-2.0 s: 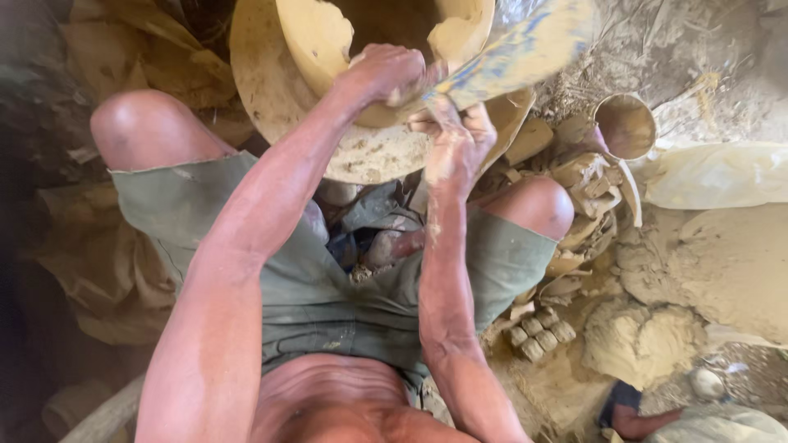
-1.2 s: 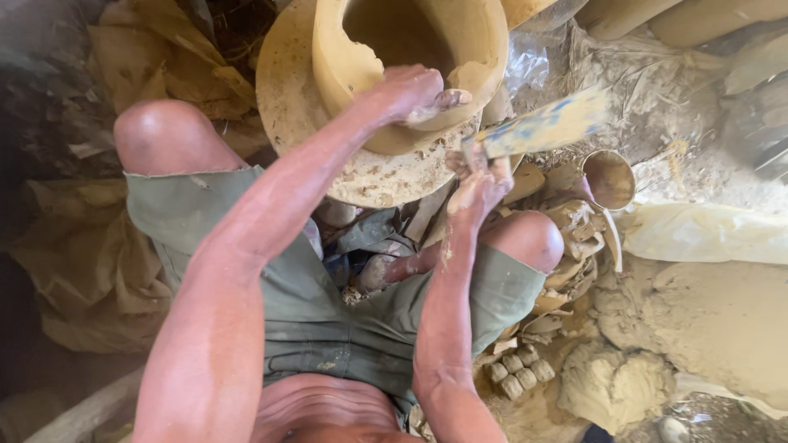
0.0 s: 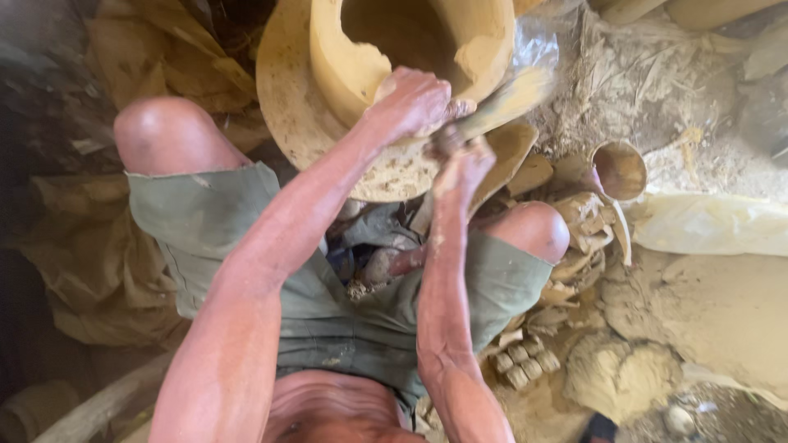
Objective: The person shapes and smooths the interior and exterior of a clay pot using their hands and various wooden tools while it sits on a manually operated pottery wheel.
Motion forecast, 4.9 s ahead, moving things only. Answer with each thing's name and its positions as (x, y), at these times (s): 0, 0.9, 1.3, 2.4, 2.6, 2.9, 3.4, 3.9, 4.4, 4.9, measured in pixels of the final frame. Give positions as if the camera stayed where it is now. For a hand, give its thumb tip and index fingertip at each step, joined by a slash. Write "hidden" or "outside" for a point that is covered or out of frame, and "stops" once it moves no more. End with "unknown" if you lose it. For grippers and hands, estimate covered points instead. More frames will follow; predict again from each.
blue-streaked wooden paddle: (499, 107) (549, 106) (478, 116) (553, 115) (472, 132) (472, 124) (457, 132) (527, 113) (519, 91) (458, 117)
left hand: (432, 99)/(420, 114) (428, 100)/(412, 115) (450, 108)/(416, 119) (447, 106)/(419, 111) (456, 106)/(421, 116) (447, 104)/(424, 115) (461, 113)/(426, 110) (461, 93)/(414, 99) (441, 102)/(421, 107) (459, 101)/(416, 113)
right hand: (453, 125)/(453, 119) (486, 123)/(484, 123) (444, 130)/(440, 131) (498, 136)/(501, 128) (436, 148)/(435, 143) (414, 140)/(423, 137) (422, 145)/(421, 138) (469, 120)/(478, 112) (454, 129)/(460, 114) (416, 139)/(418, 140)

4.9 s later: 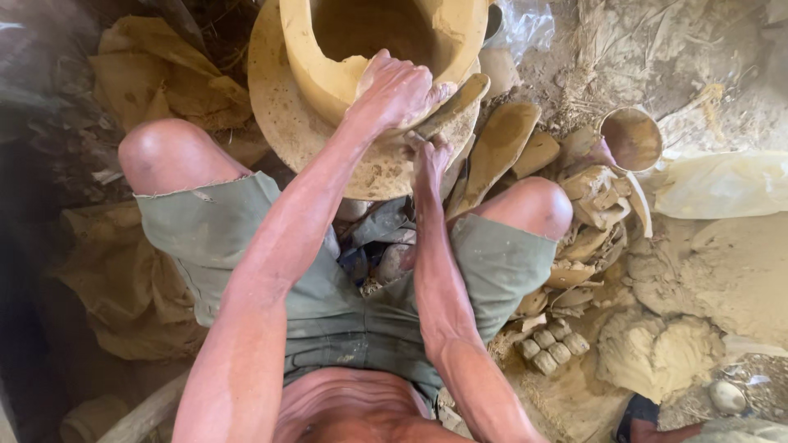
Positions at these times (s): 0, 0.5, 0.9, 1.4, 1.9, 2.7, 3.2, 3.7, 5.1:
round pottery wheel: (364, 86) (370, 93) (368, 92) (371, 85) (364, 88) (371, 86) (382, 97) (399, 99) (396, 78)
blue-streaked wooden paddle: (451, 110) (479, 115) (468, 108) (450, 115) (488, 115) (470, 108) (506, 104) (475, 101) (447, 111)
left hand: (445, 94)/(404, 113) (433, 105)/(407, 96) (416, 95)/(393, 110) (422, 94)/(398, 108) (423, 93)/(405, 94) (416, 99)/(395, 107) (425, 89)/(395, 98) (439, 93)/(407, 104) (442, 104)/(431, 75)
right hand: (412, 139)/(415, 138) (437, 139)/(436, 138) (412, 129)/(414, 126) (405, 133)/(404, 138) (432, 130)/(431, 129) (430, 132)/(427, 133) (445, 131)/(447, 128) (427, 129)/(426, 132) (407, 132)/(403, 140)

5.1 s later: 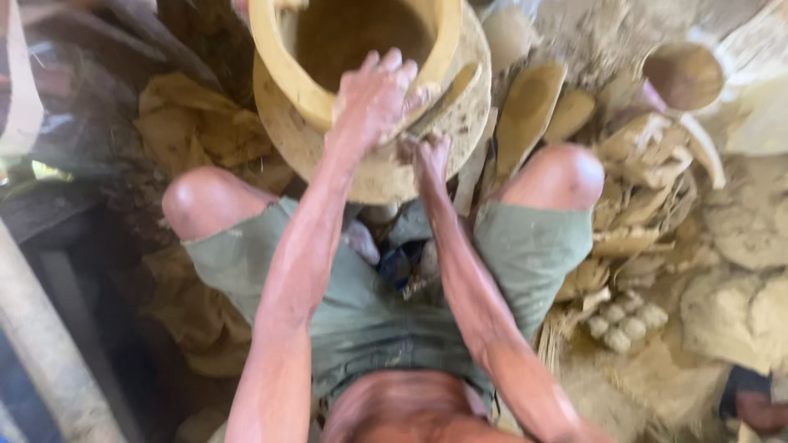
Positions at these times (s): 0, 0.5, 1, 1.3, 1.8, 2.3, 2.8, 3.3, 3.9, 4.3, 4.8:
clay pot with notched rim: (355, 44) (347, 65) (371, 71) (380, 65) (365, 55) (381, 69) (377, 69) (366, 85) (368, 90) (395, 76) (404, 69)
round pottery wheel: (372, 90) (350, 105) (361, 113) (363, 104) (355, 108) (370, 119) (369, 121) (367, 116) (359, 110) (365, 105) (370, 103)
blue-streaked wooden paddle: (443, 103) (516, 105) (420, 138) (499, 58) (409, 133) (504, 113) (487, 81) (469, 108) (470, 98) (485, 97) (476, 101)
left hand: (428, 102)/(413, 74) (281, 79)/(243, 35) (283, 157)/(280, 155) (286, 162)/(284, 160) (286, 161)/(284, 162) (276, 146)/(263, 154) (267, 134)/(277, 145) (353, 203)/(355, 210) (278, 159)/(288, 160) (359, 199)/(362, 205) (321, 183)/(320, 184)
right hand: (407, 133)/(405, 142) (458, 124)/(469, 119) (388, 159)/(396, 163) (416, 114)/(432, 108) (376, 155)/(375, 152) (456, 127)/(468, 114) (456, 107)/(472, 96) (449, 135)/(453, 124) (455, 135)/(460, 128) (460, 127)/(466, 121) (450, 118)/(459, 106)

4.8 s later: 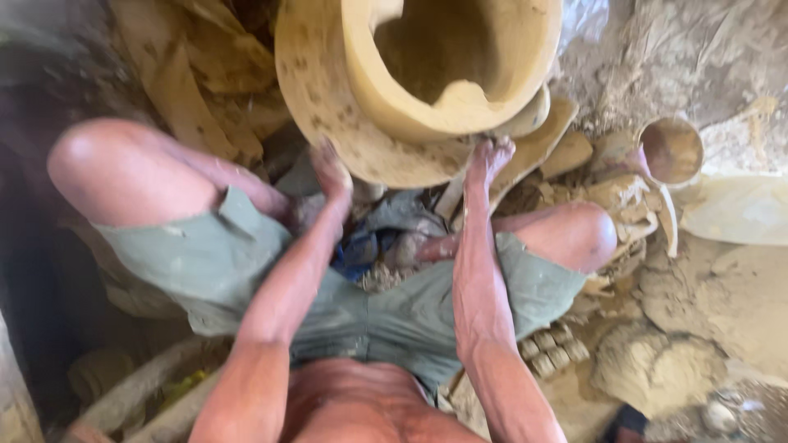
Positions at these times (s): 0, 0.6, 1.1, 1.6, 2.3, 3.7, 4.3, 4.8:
clay pot with notched rim: (449, 44) (431, 39) (422, 32) (415, 48) (414, 63) (450, 56) (444, 47) (443, 37)
round pottery wheel: (399, 68) (398, 72) (402, 81) (397, 91) (396, 86) (397, 78) (403, 87) (411, 83)
blue-streaked wooden paddle: (524, 117) (493, 110) (513, 108) (554, 72) (541, 114) (560, 126) (541, 116) (525, 112)
left hand: (319, 141)/(313, 139) (292, 116)/(282, 118) (291, 139)/(269, 151) (303, 146)/(305, 147) (290, 135)/(301, 132) (369, 180)/(345, 189) (331, 156)/(323, 155) (386, 190)/(372, 196)
right hand: (490, 124)/(505, 116) (467, 137)/(473, 131) (484, 154)/(491, 129) (525, 133)/(555, 115) (519, 149)/(536, 129) (524, 161)/(548, 142) (515, 140)/(530, 120) (497, 137)/(521, 120)

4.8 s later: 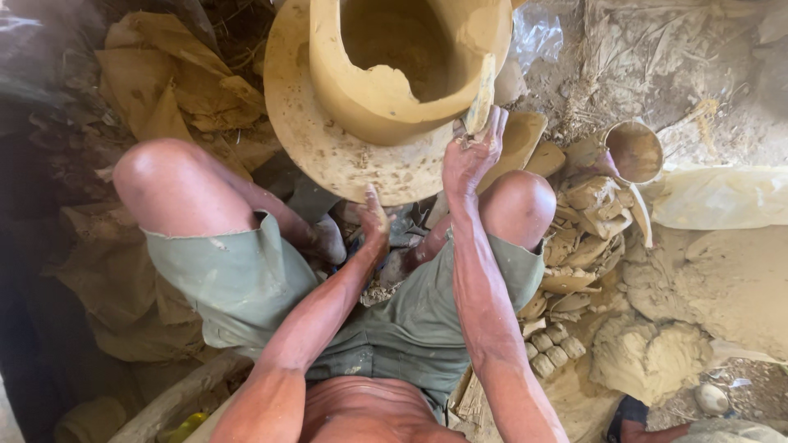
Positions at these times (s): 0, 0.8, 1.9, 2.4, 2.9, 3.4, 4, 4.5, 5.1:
clay pot with notched rim: (406, 47) (383, 49) (380, 60) (378, 65) (384, 55) (384, 60) (399, 57) (405, 62) (396, 50)
blue-streaked wooden paddle: (480, 98) (468, 98) (502, 165) (497, 37) (362, 78) (477, 34) (423, 67) (550, 113) (496, 98)
left hand: (366, 188)/(355, 198) (349, 179)/(349, 180) (311, 36)/outside (313, 61)/(272, 26) (310, 95)/(286, 70) (322, 86)/(287, 59) (303, 95)/(278, 65) (359, 94)/(304, 61) (358, 101)/(299, 71)
right hand: (459, 124)/(478, 106) (446, 125)/(484, 106) (456, 183)/(473, 179) (503, 89)/(527, 64) (383, 135)/(399, 122) (514, 74)/(549, 50) (434, 130)/(438, 136) (503, 151)/(520, 137) (454, 141)/(472, 140)

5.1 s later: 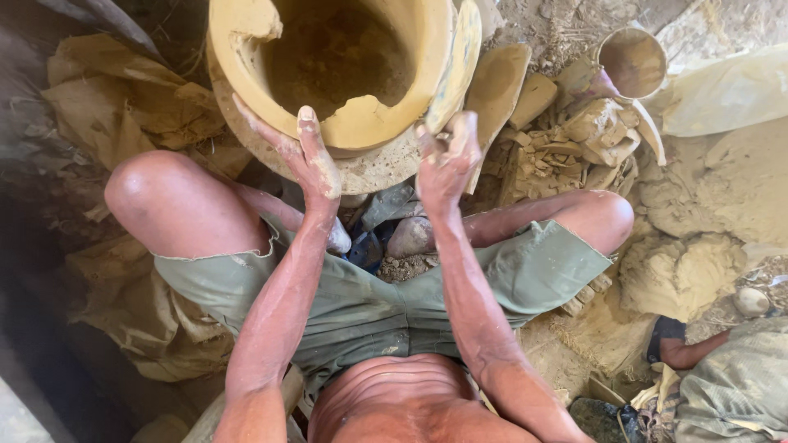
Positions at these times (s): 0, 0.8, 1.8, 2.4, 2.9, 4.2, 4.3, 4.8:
clay pot with notched rim: (331, 49) (339, 57) (329, 64) (331, 66) (326, 67) (333, 96) stops
blue-streaked wooden paddle: (453, 71) (512, 92) (483, 72) (321, 130) (515, 18) (443, 161) (447, 155) (449, 166)
left hand: (306, 115)/(238, 99) (306, 116)/(242, 92) (296, 111)/(224, 92) (283, 109)/(228, 92) (286, 112)/(225, 97) (303, 112)/(233, 96) stops
right hand: (420, 127)/(438, 122) (467, 139)/(489, 111) (456, 126)/(494, 99) (386, 172)/(383, 153) (475, 87)/(518, 67) (416, 196)/(415, 189) (424, 188)/(430, 180) (420, 194)/(422, 192)

